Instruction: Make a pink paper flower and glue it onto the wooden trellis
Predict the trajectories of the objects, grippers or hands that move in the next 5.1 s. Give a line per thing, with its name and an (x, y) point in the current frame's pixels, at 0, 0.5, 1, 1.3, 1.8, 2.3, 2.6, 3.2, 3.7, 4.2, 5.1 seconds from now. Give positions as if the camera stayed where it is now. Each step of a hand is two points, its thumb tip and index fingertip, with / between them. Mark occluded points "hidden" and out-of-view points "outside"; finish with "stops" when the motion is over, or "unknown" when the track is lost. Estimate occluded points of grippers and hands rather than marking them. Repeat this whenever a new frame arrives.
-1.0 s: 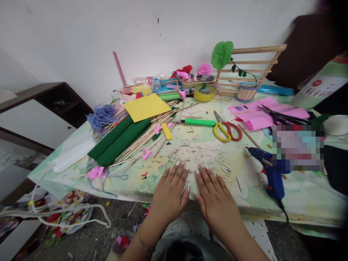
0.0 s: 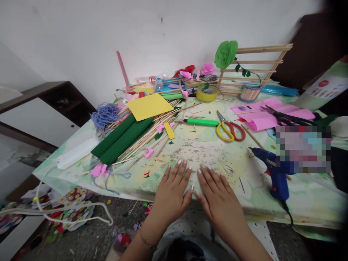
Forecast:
right hand: (200, 190)/(198, 173) (198, 192)/(196, 173) (191, 217)/(194, 175) (192, 212)/(193, 175) (184, 198)/(186, 163) (190, 182)/(186, 163) (186, 193)/(182, 167) (184, 192)/(183, 165) (188, 185)/(185, 162) (181, 198)/(186, 163) (183, 199)/(185, 164)

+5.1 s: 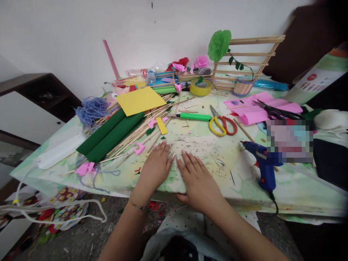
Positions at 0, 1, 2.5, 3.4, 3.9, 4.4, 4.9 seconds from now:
left hand: (172, 156)/(169, 144) (178, 158)/(174, 140) (192, 166)/(188, 151) (187, 94)/(186, 101) (148, 86)/(149, 95) (123, 104)/(118, 104) (135, 93)/(125, 90)
right hand: (175, 195)/(177, 159) (193, 160)/(190, 145) (191, 159)/(191, 146) (194, 162)/(188, 153) (197, 166)/(188, 156) unknown

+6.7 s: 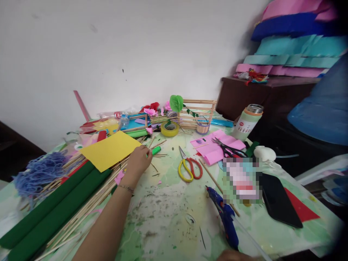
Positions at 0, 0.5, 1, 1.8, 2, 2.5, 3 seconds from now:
green utility knife: (153, 152) (154, 151) (146, 155) stops
scissors with yellow and red handles: (188, 166) (188, 166) (189, 166) (171, 163) (169, 163) (164, 157) (164, 156)
blue hot glue gun: (223, 212) (223, 210) (249, 199) (201, 158) (200, 160) (201, 163) (202, 165)
left hand: (152, 151)/(150, 156) (157, 152)/(157, 154) (185, 183)/(185, 179) (161, 167)/(162, 172) (156, 167)/(158, 171) (152, 163)/(155, 166) (153, 163)/(156, 165)

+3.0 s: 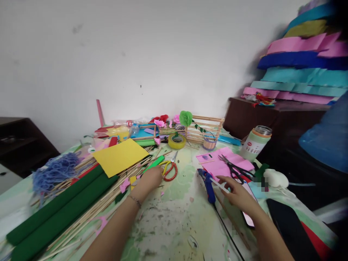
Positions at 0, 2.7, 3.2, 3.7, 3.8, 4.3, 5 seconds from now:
pink paper flower with yellow center and stem: hidden hidden (266, 161) (247, 149) (252, 126) (216, 124) (229, 126)
left hand: (159, 175)/(161, 177) (116, 149)/(116, 160) (152, 153)/(148, 163) (210, 135)/(214, 127) (206, 131)/(211, 127) (214, 137)/(213, 140) (201, 140)/(200, 139)
right hand: (220, 186)/(216, 177) (187, 131)/(187, 129) (210, 132)/(209, 131) (198, 146)/(197, 143) (200, 148)/(199, 146) (216, 128)/(217, 133) (231, 122)/(227, 120)

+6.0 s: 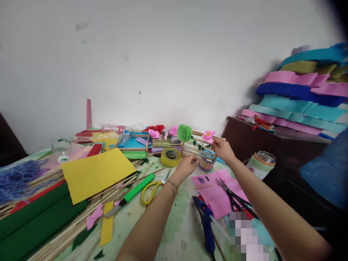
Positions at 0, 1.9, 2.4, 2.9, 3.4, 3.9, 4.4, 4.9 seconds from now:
pink paper flower with yellow center and stem: (208, 136) (221, 137) (222, 138) (225, 135) (240, 92) hidden hidden (181, 201)
wooden trellis with green flower and small basket: (201, 148) (199, 150) (201, 154) (204, 150) (200, 137) hidden hidden (158, 258)
left hand: (201, 162)/(199, 159) (189, 149)/(187, 147) unknown
right hand: (208, 143)/(209, 140) (214, 139)/(216, 137) (215, 141)/(216, 139) (217, 138)/(218, 136) (235, 112)/(227, 117) unknown

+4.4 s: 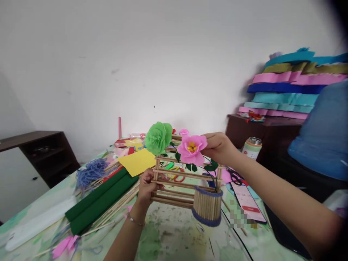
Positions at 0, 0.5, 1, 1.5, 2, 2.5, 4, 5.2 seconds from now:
pink paper flower with yellow center and stem: (192, 149) (190, 149) (189, 151) (181, 156) (182, 154) (184, 158) (195, 161) (184, 162)
left hand: (159, 185)/(156, 178) (159, 187)/(156, 180) (159, 188)/(156, 181) (163, 188)/(158, 182) (163, 188)/(159, 182) (162, 190)/(159, 183) stops
right hand: (193, 150)/(191, 158) (192, 153)/(190, 159) (191, 156)/(185, 160) (187, 159)/(183, 161) (185, 148)/(185, 147) (186, 159)/(182, 157) (192, 158)/(192, 158) (182, 157)/(191, 164)

